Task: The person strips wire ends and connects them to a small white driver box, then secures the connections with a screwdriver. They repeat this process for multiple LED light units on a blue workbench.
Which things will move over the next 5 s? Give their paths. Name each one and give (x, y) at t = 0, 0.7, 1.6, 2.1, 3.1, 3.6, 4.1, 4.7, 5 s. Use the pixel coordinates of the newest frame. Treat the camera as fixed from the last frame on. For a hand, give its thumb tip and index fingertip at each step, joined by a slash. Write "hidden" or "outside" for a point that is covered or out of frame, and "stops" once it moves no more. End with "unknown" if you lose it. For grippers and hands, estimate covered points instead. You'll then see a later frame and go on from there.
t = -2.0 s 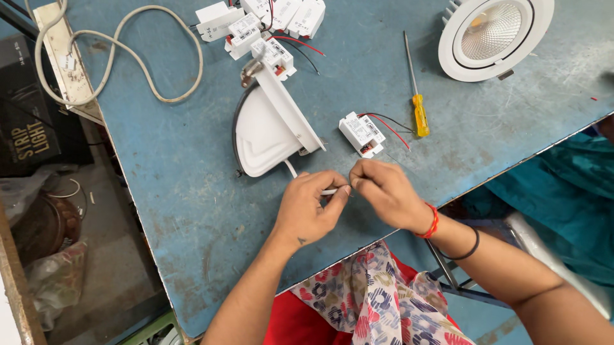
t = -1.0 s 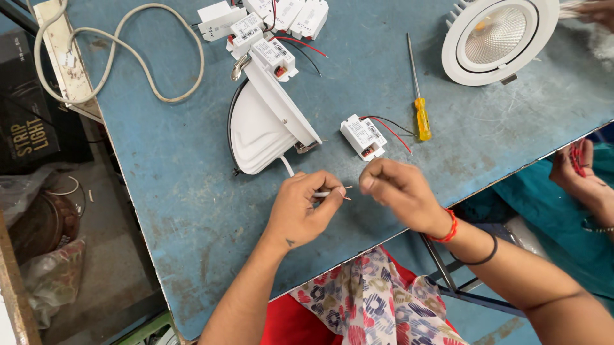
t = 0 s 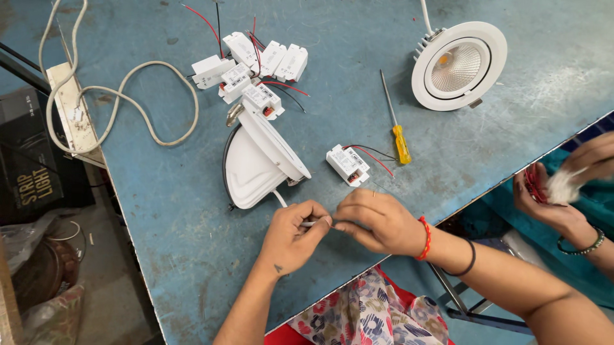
white driver box with red and black wires: (347, 165) (347, 165) (347, 165) (347, 165) (347, 165) (347, 165) (347, 165) (344, 168) (343, 182)
left hand: (327, 220)/(326, 224) (329, 212)/(329, 214) (329, 206)/(328, 209) (326, 204)/(326, 209) (328, 206)/(327, 212) (327, 206)/(326, 211) (329, 211)/(326, 212) (326, 208)/(327, 213) (328, 205)/(326, 207)
right hand: (340, 230)/(340, 216) (352, 202)/(351, 213) (341, 205)/(345, 205) (342, 213)/(344, 204) (340, 208)/(343, 205) (353, 212)/(355, 203) (350, 207)/(347, 213) (358, 192)/(339, 161) (352, 205)/(337, 165)

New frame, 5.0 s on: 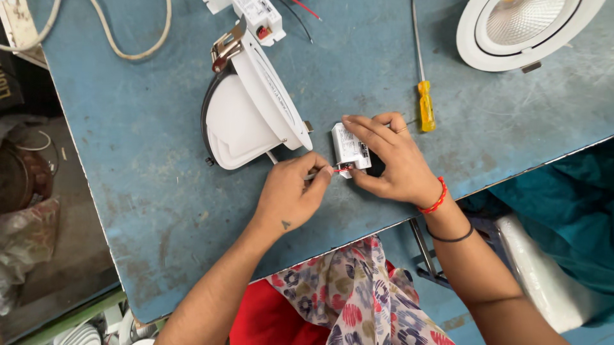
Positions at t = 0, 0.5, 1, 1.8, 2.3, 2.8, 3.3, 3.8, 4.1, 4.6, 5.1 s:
yellow-handled screwdriver: (422, 75) (422, 75) (422, 75) (422, 75) (422, 75) (422, 75) (422, 75) (422, 75) (422, 75) (432, 80) (523, 110)
left hand: (328, 171)/(324, 173) (333, 173)/(326, 178) (333, 174)/(325, 179) (334, 175)/(329, 176) (338, 169)/(330, 173) (343, 173)/(330, 173) (345, 174)/(333, 173) (341, 176)/(333, 176) (346, 176)/(332, 176) (339, 179)/(330, 179) (340, 176)/(330, 175)
right hand: (356, 174)/(347, 123) (353, 175)/(346, 126) (353, 174)/(346, 125) (357, 176)/(347, 127) (355, 178)/(348, 129) (355, 176)/(348, 130) (356, 177)/(350, 131) (357, 179)/(349, 132) (357, 179)/(354, 129) (409, 123)/(434, 93) (556, 109)/(571, 98)

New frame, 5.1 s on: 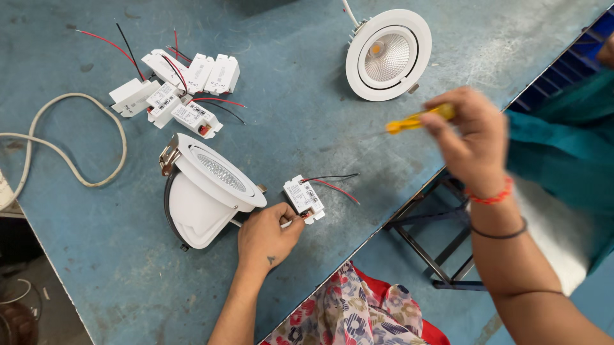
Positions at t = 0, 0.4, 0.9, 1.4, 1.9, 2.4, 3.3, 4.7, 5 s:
yellow-handled screwdriver: (403, 125) (409, 134) (402, 146) (391, 180) (388, 183) (381, 182) (362, 192) (324, 199) (325, 198)
right hand: (423, 117)/(428, 106) (433, 112)/(436, 103) (458, 109)/(434, 112) (473, 148)/(453, 171) (456, 144)/(445, 167) (449, 145)/(426, 164) (415, 172)/(377, 177) (391, 187)/(372, 198) (382, 178)/(372, 196)

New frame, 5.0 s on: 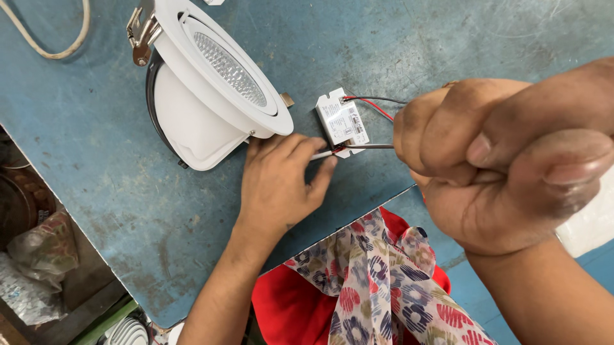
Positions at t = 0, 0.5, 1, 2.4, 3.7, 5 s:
white LED downlight with cable: (213, 89) (213, 89) (211, 86) (222, 111) (145, 106) (209, 95)
white driver box with red and black wires: (342, 121) (342, 121) (342, 121) (342, 133) (327, 165) (327, 165)
yellow-handled screwdriver: (387, 147) (378, 150) (377, 154) (491, 152) hidden (465, 48)
left hand: (331, 158)/(322, 148) (327, 148)/(327, 147) (329, 150)/(325, 150) (330, 158)/(323, 163) (194, 108)/(92, 66) (323, 170)/(315, 170)
right hand: (589, 170)/(471, 162) (551, 173)/(468, 141) (571, 181)/(466, 163) (344, 167)/(319, 106) (421, 55)/(431, 44) (430, 51)/(442, 45)

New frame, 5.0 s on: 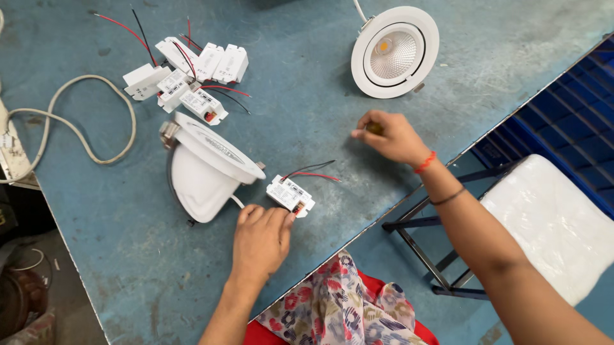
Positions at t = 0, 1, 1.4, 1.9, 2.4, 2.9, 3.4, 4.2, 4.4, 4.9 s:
white LED downlight with cable: (209, 169) (220, 164) (221, 160) (221, 159) (223, 160) (219, 159) (224, 164) (224, 158) stops
yellow-handled screwdriver: (375, 128) (394, 181) (363, 187) (355, 189) (351, 190) (335, 195) (322, 197) (337, 197) (337, 199) (300, 198)
right hand: (353, 132)/(362, 129) (473, 138)/(458, 162) (437, 160)/(426, 166) (430, 161)/(415, 166) (423, 165)/(410, 169) (397, 160)/(393, 177) (381, 174)/(380, 189) (410, 161)/(395, 183) (407, 161)/(397, 184) (355, 170)/(357, 199)

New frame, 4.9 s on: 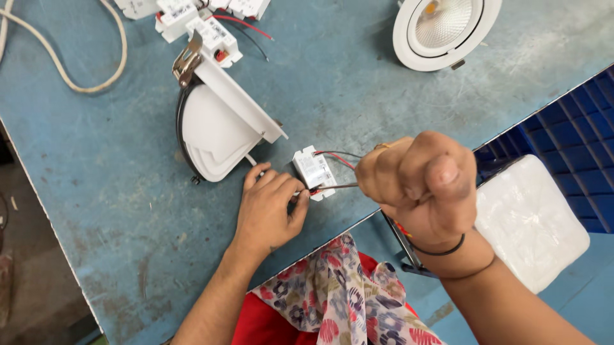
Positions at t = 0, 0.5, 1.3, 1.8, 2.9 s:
white LED downlight with cable: (224, 117) (222, 118) (222, 124) (230, 139) (152, 138)
white driver box with red and black wires: (314, 172) (314, 172) (315, 178) (313, 176) (288, 180)
yellow-handled screwdriver: (352, 185) (351, 189) (396, 168) (391, 164) (437, 151)
left hand: (304, 194)/(301, 196) (310, 195)/(303, 199) (312, 200)/(301, 197) (307, 201)/(303, 202) (212, 160)/(167, 120)
right hand: (451, 164)/(418, 195) (438, 185)/(408, 204) (323, 216)/(304, 155) (320, 212)/(304, 153) (368, 132)/(381, 129)

